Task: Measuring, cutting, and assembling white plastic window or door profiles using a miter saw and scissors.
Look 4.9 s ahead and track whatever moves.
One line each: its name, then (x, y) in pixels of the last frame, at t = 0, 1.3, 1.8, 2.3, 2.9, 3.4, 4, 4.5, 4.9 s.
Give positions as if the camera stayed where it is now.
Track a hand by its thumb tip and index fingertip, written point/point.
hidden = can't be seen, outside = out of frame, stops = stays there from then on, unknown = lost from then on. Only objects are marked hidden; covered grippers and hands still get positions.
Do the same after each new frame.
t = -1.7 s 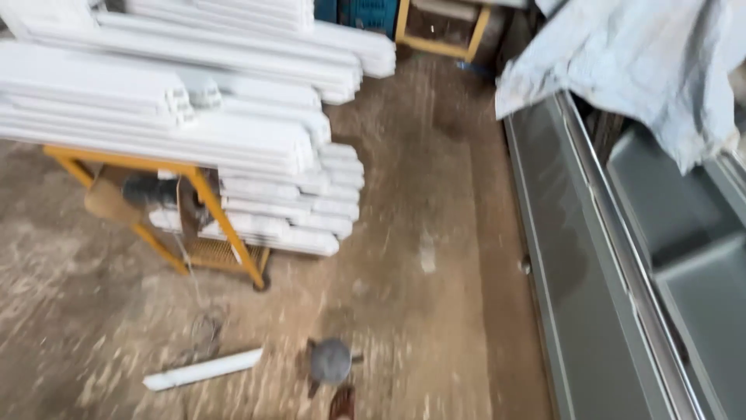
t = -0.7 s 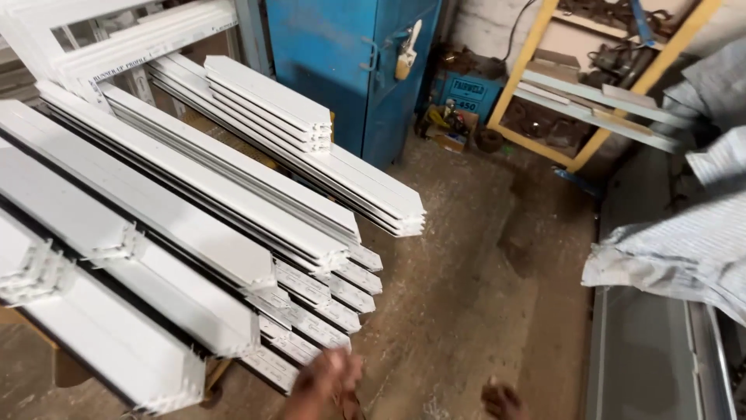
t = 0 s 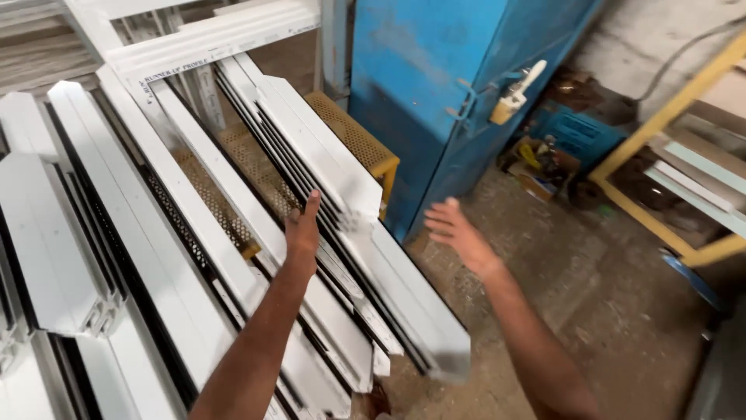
stack of white mitred profiles with black seals: (315, 152) (275, 233) outside outside hidden hidden hidden hidden hidden
left hand: (315, 201)/(295, 219) (304, 258)/(298, 264) outside outside outside outside unknown
right hand: (455, 210)/(435, 211) (320, 262)/(311, 234) outside outside outside unknown

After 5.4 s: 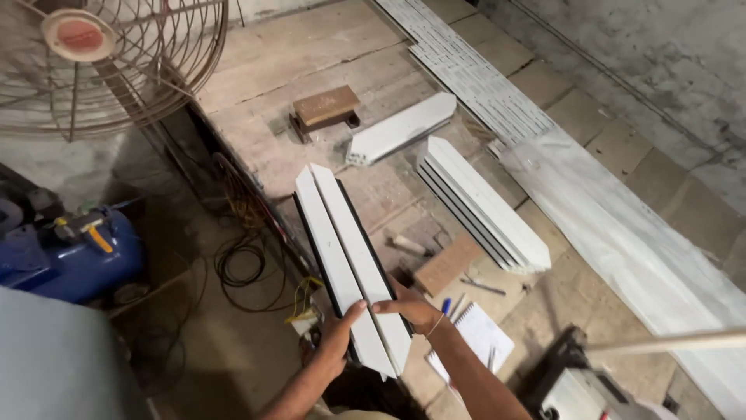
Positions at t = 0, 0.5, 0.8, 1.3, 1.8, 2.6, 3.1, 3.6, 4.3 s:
stack of white mitred profiles with black seals: (351, 268) (342, 225) (340, 222) (340, 214) (336, 214) (327, 219) (334, 222) stops
left hand: (363, 308)/(356, 302) (347, 260)/(331, 259) (361, 261)/(335, 263) (360, 243)/(322, 243) (358, 236)/(324, 245) (342, 249)/(314, 263) (509, 167)/(459, 139) (725, 380)/(606, 283) (363, 293)/(372, 267)
right hand: (374, 310)/(372, 272) (377, 267)/(384, 236) (364, 261)/(372, 235) (355, 251)/(367, 220) (354, 249)/(364, 220) (349, 257)/(365, 228) (390, 272)/(401, 254) (389, 340)/(402, 323) (440, 407)/(449, 400)

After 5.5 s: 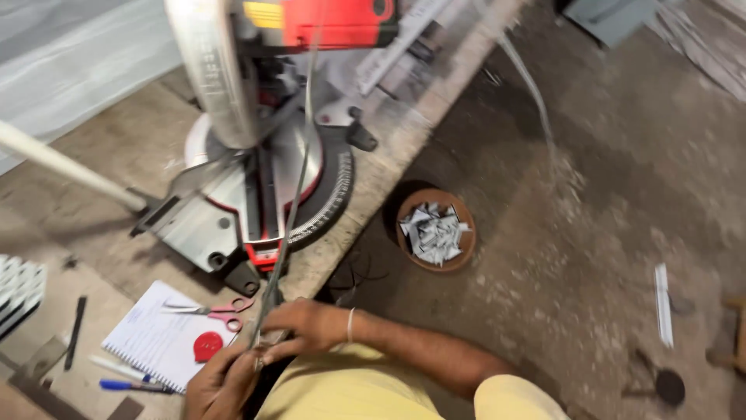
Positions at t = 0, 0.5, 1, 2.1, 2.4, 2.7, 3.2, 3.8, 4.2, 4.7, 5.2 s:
long grey sealing strip: (286, 239) (385, 226) (331, 377) (280, 416) (298, 397) (256, 379) outside (141, 394) (142, 376) (161, 350) (118, 373)
right hand: (274, 354)/(274, 343) (442, 138)/(427, 121) (430, 363)/(437, 364) (322, 357)/(321, 353) (363, 270)/(360, 251) (312, 290)/(321, 290) (293, 395)/(269, 381) (168, 348)/(173, 345) outside (234, 226)/(238, 228) (159, 304)/(169, 300)

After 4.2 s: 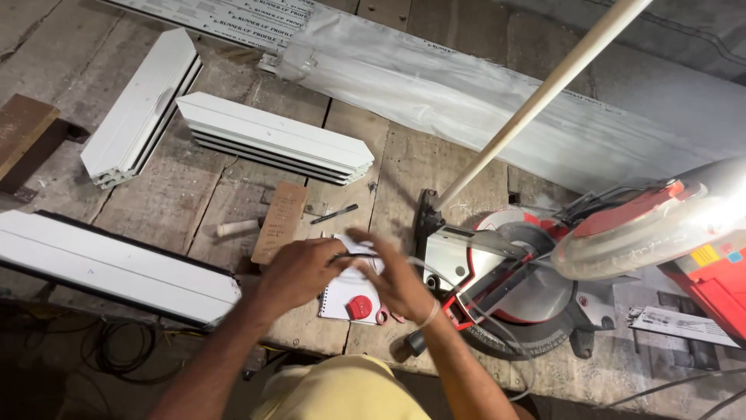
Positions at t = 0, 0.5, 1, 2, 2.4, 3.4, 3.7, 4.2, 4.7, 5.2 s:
white mitred profile with printed film: hidden hidden hidden (96, 273) (110, 283) (311, 228) stops
long grey sealing strip: (390, 258) (385, 255) (366, 236) (354, 262) (388, 254) (443, 268) (438, 282) (437, 289) (435, 284) (431, 288)
left hand: (343, 264)/(334, 266) (295, 259)/(291, 263) (313, 247)/(308, 248) (263, 260)/(270, 262) (122, 280)/(130, 304) (326, 233)/(330, 235) (325, 241)/(326, 237) stops
right hand: (353, 264)/(352, 235) (485, 260)/(480, 262) (412, 238)/(410, 240) (367, 270)/(365, 262) (399, 264)/(399, 260) (446, 269)/(445, 266) (444, 288)/(444, 280) (438, 282)/(437, 281) (438, 282)/(437, 281) (431, 285)/(428, 283)

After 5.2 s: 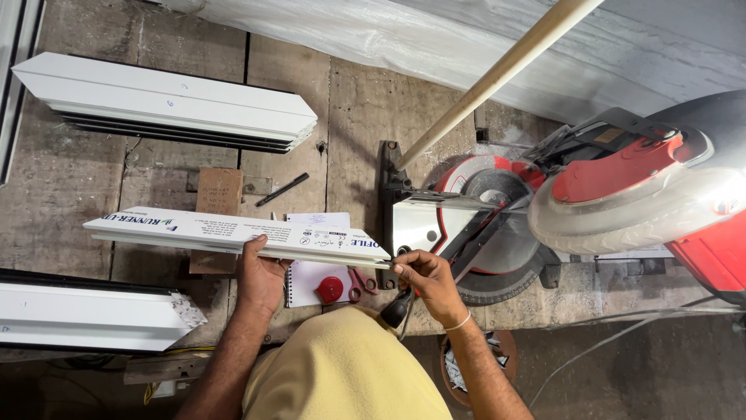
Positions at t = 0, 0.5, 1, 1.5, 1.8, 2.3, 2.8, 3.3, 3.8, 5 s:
white mitred profile with printed film: (238, 236) (236, 237) (236, 238) (237, 237) (241, 236) (280, 231) (283, 229) (288, 226) (295, 231) (300, 237)
long grey sealing strip: (399, 271) (398, 272) (398, 276) (394, 275) (397, 267) (409, 245) (435, 253) (435, 258) (432, 255) (431, 269)
left hand: (261, 238)/(269, 228) (262, 239)/(269, 231) (261, 240)/(270, 232) (264, 241)/(272, 232) (269, 238)/(276, 230) (319, 228)/(322, 223) (325, 227)/(326, 223) (328, 226)/(332, 226) (330, 228)/(336, 227) (331, 237)/(335, 231)
right hand: (398, 268)/(394, 265) (402, 278)/(400, 272) (405, 285)/(402, 276) (402, 283)/(398, 277) (392, 273)/(399, 253) (411, 251)/(412, 236) (351, 258)/(348, 239) (359, 254)/(357, 235) (382, 258)/(386, 242) (375, 261)/(371, 252)

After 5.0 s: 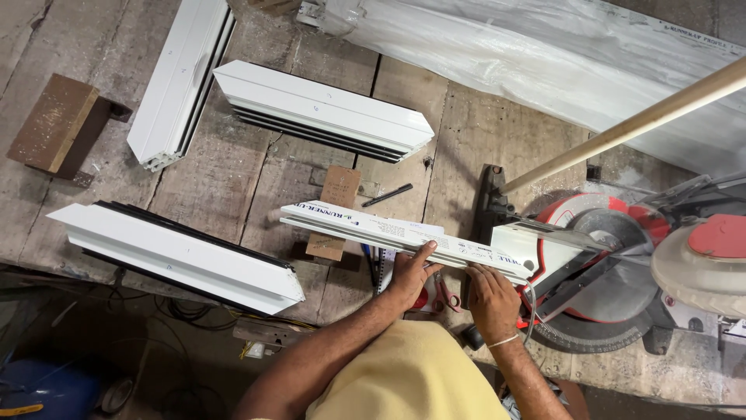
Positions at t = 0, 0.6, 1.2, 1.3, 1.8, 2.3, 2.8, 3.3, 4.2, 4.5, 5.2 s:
white mitred profile with printed film: (404, 239) (400, 222) (403, 222) (403, 222) (409, 221) (421, 219) (424, 219) (413, 224) (427, 218) stops
long grey sealing strip: (528, 297) (530, 298) (537, 310) (537, 310) (546, 305) (551, 295) hidden hidden (529, 310) (541, 295) (526, 311)
pink-handled scissors: (444, 293) (444, 293) (453, 284) (453, 283) (465, 298) (539, 304) (535, 305) (546, 310) (561, 305) (589, 310) (579, 304)
left hand: (432, 245)/(434, 241) (425, 233)/(427, 230) (439, 281)/(433, 270) (442, 270)/(438, 265) (462, 250)/(464, 247) (464, 248)/(466, 244) (461, 247)/(463, 244) (447, 245)/(452, 250) (530, 320)/(525, 317) (544, 309)/(541, 319) (527, 307)/(519, 313)
right hand: (472, 276)/(471, 266) (473, 285)/(477, 282) (450, 304)/(461, 296) (452, 306)/(461, 300) (469, 315)/(476, 307) (542, 329)/(528, 319) (534, 327)/(523, 315) (562, 334)/(526, 317) (581, 332)/(546, 309) (608, 339)/(571, 320) (570, 322)/(568, 307)

